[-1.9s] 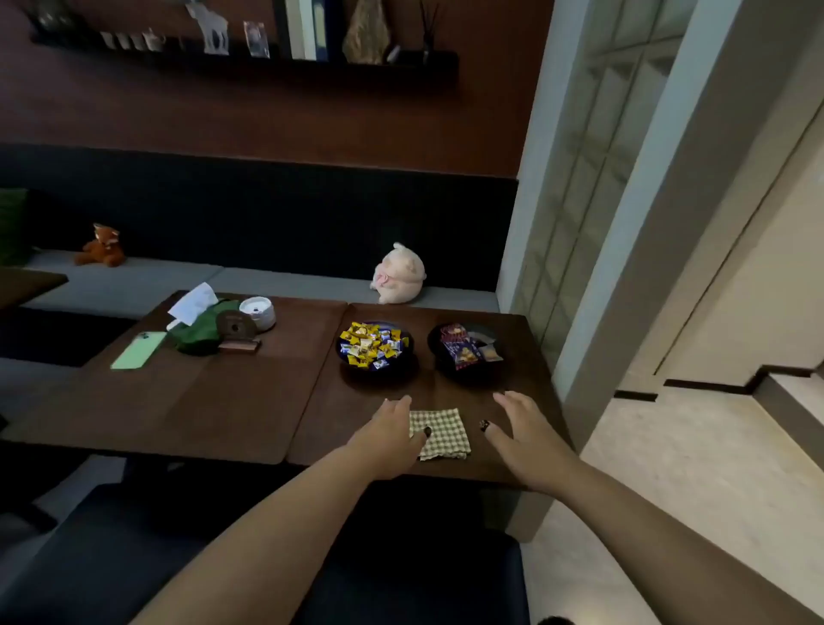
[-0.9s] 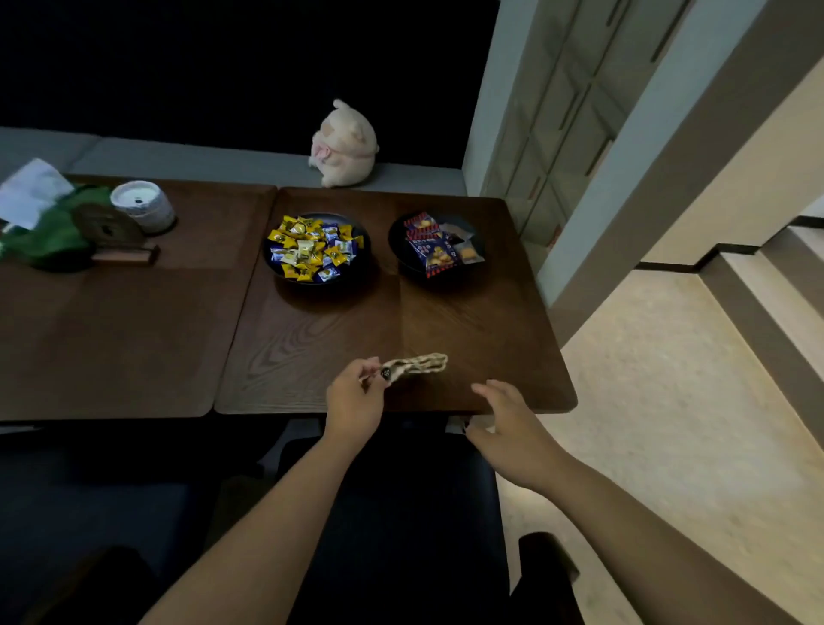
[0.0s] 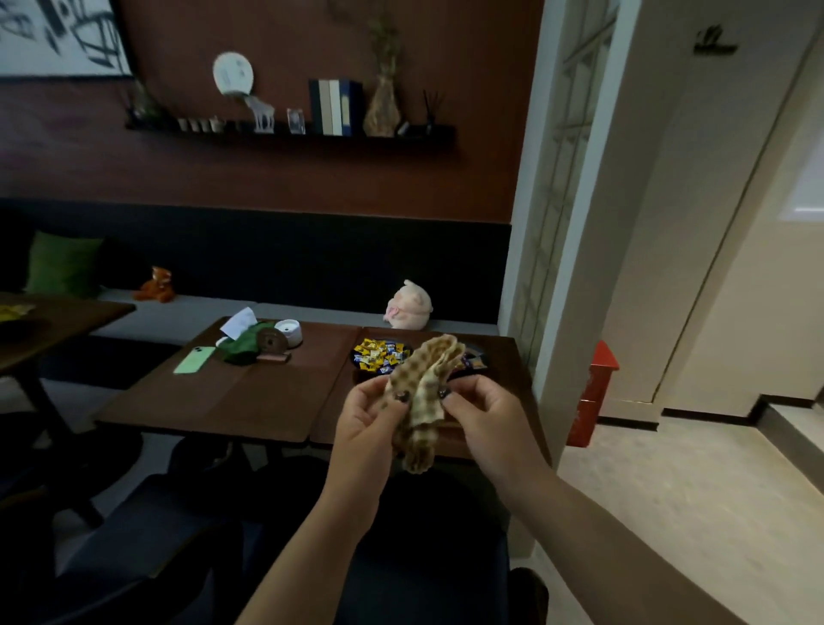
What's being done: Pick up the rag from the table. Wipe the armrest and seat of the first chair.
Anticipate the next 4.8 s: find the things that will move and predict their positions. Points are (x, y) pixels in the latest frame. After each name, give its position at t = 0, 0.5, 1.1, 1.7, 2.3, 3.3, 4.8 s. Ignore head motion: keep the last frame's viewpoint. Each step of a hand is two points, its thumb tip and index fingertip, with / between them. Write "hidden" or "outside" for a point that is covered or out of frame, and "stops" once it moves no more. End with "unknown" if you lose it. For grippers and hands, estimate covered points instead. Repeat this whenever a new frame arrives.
green and cream checkered rag: (422, 399) (374, 471) outside outside outside outside outside
left hand: (401, 399)/(399, 378) (339, 453)/(371, 445) outside outside outside outside (492, 622)/outside
right hand: (442, 392)/(434, 392) (403, 457)/(409, 411) outside outside unknown

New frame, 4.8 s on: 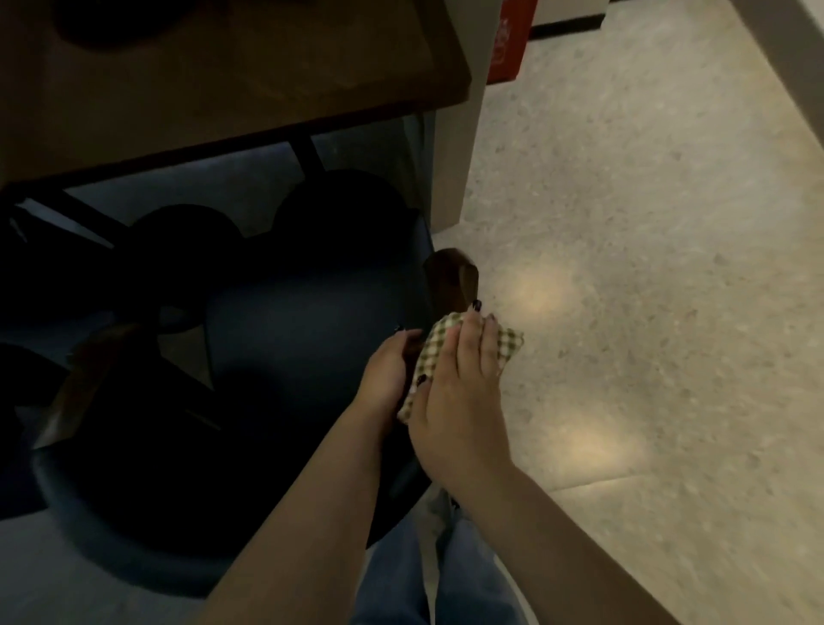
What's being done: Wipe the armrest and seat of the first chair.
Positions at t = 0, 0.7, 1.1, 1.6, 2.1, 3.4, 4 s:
green and cream checkered rag: (451, 350) (448, 343) (445, 321) (426, 292) (438, 252) (450, 243) (467, 337)
left hand: (405, 332)/(427, 334) (440, 352)/(445, 356) (421, 318)/(447, 326) (414, 305)/(445, 314) (404, 306)/(437, 307) (437, 287)/(437, 280) (457, 248)/(438, 250)
right hand: (426, 375)/(462, 312) (423, 390)/(456, 332) (446, 352)/(447, 322) (431, 307)/(423, 303) (447, 249)/(451, 252) (439, 242)/(434, 248) (472, 333)/(460, 334)

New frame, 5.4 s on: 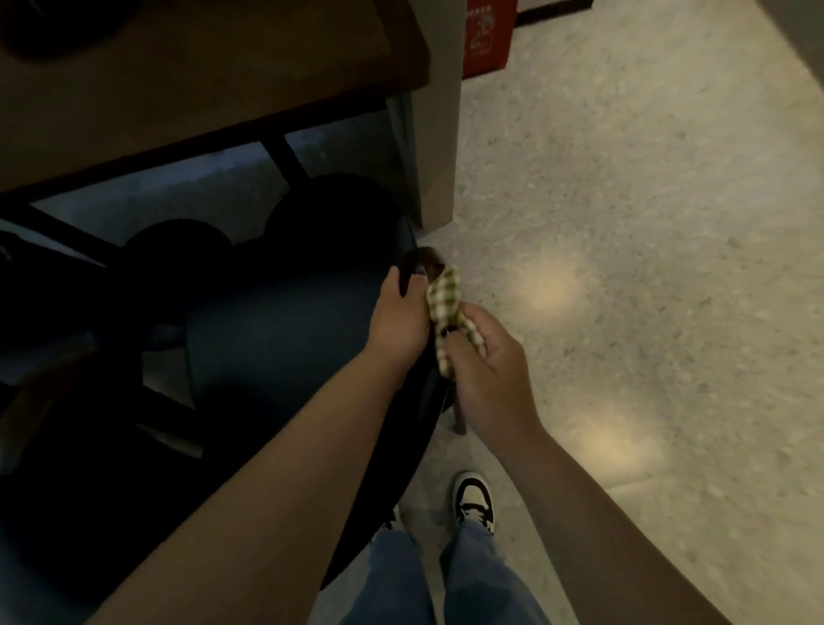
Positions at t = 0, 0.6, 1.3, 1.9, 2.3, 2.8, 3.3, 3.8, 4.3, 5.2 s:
green and cream checkered rag: (451, 317) (386, 392) (354, 449) (381, 386) (382, 387) (338, 444) (283, 503) (3, 592) outside (109, 546)
left hand: (423, 270)/(398, 264) (341, 458)/(363, 422) (285, 567)/(299, 508) (267, 570)/(288, 524) (216, 612)/(267, 527) outside/(197, 514) (113, 609)/(193, 514) outside/(5, 438) outside/(15, 438) outside/(7, 410)
right hand: (448, 331)/(427, 310) (400, 425)/(396, 392) (384, 477)/(373, 448) (402, 403)/(400, 383) (403, 402)/(408, 383) (356, 459)/(364, 441) (291, 510)/(309, 499) (6, 622)/(29, 589) outside (113, 554)/(128, 525)

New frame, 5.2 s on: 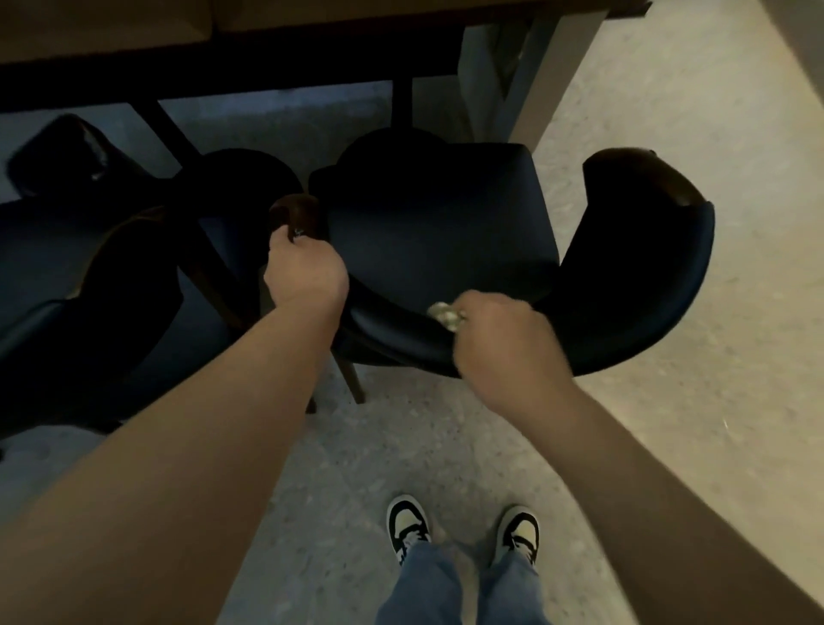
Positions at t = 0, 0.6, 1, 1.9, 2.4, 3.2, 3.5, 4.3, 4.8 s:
green and cream checkered rag: (447, 316) (540, 294) (372, 287) (318, 215) (324, 225) hidden hidden (337, 254) (354, 269)
left hand: (292, 237)/(279, 225) (286, 235)/(279, 229) (269, 233)/(281, 240) (255, 234)/(294, 233) (260, 237)/(292, 226) (217, 283)/(254, 283) (211, 274)/(254, 271) (314, 205)/(260, 211) (308, 222)/(295, 222)
right hand: (465, 315)/(456, 303) (566, 313)/(544, 286) (383, 269)/(354, 266) (326, 220)/(311, 213) (329, 232)/(315, 226) (266, 264)/(275, 256) (301, 283)/(304, 280) (336, 257)/(313, 248) (356, 274)/(346, 279)

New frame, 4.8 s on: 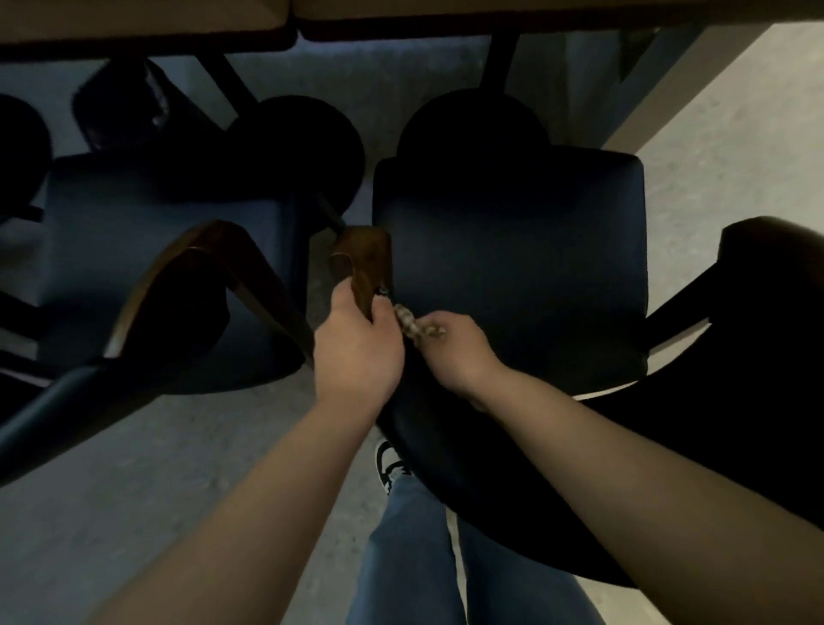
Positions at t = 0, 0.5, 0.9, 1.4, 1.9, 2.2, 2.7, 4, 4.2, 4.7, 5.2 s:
green and cream checkered rag: (415, 325) (430, 346) (432, 405) (429, 369) (420, 395) (553, 437) (628, 439) (656, 392) (693, 327) (543, 323) (407, 319)
left hand: (374, 287)/(358, 274) (376, 288)/(354, 275) (378, 288)/(358, 280) (374, 286)/(357, 281) (373, 289)/(354, 283) (395, 359)/(345, 349) (398, 358)/(351, 356) stops
right hand: (417, 334)/(404, 333) (429, 347)/(429, 356) (452, 446)/(415, 388) (444, 392)/(423, 388) (425, 445)/(417, 385) (562, 456)/(551, 443) (660, 458)/(648, 450) (675, 396)/(680, 399) (706, 341)/(693, 333) (646, 363)/(637, 352) (409, 319)/(393, 309)

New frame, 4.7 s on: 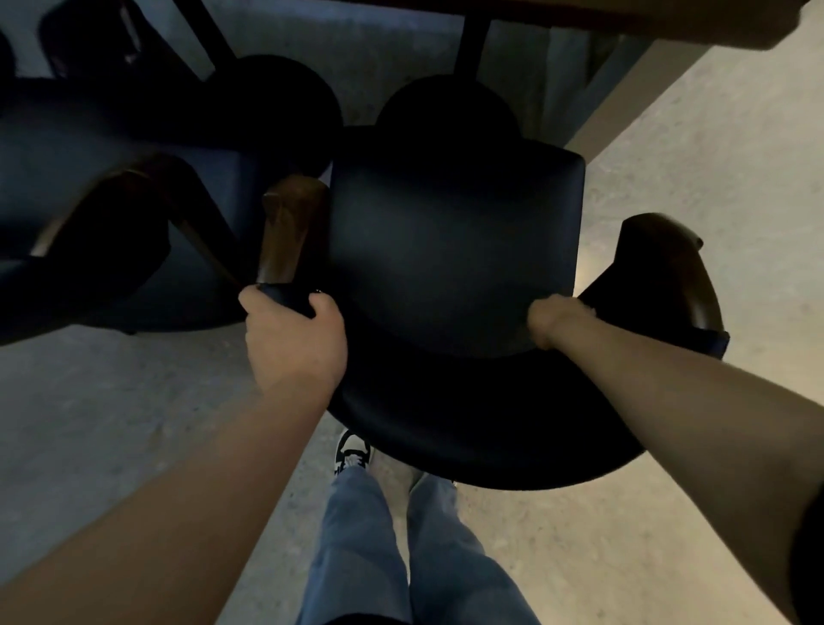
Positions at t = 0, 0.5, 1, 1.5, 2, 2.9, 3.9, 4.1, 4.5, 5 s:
green and cream checkered rag: (457, 285) (336, 269) (481, 351) (392, 340) (365, 323) (394, 277) (418, 343) (443, 340) (496, 336) (572, 329)
right hand: (545, 333)/(543, 325) (337, 268)/(325, 260) (489, 346)/(481, 350) (423, 358)/(392, 350) (393, 345)/(360, 326) (392, 279)/(374, 275) (432, 354)/(430, 353) (561, 328)/(557, 325) (438, 350)/(427, 349) (584, 340)/(578, 336)

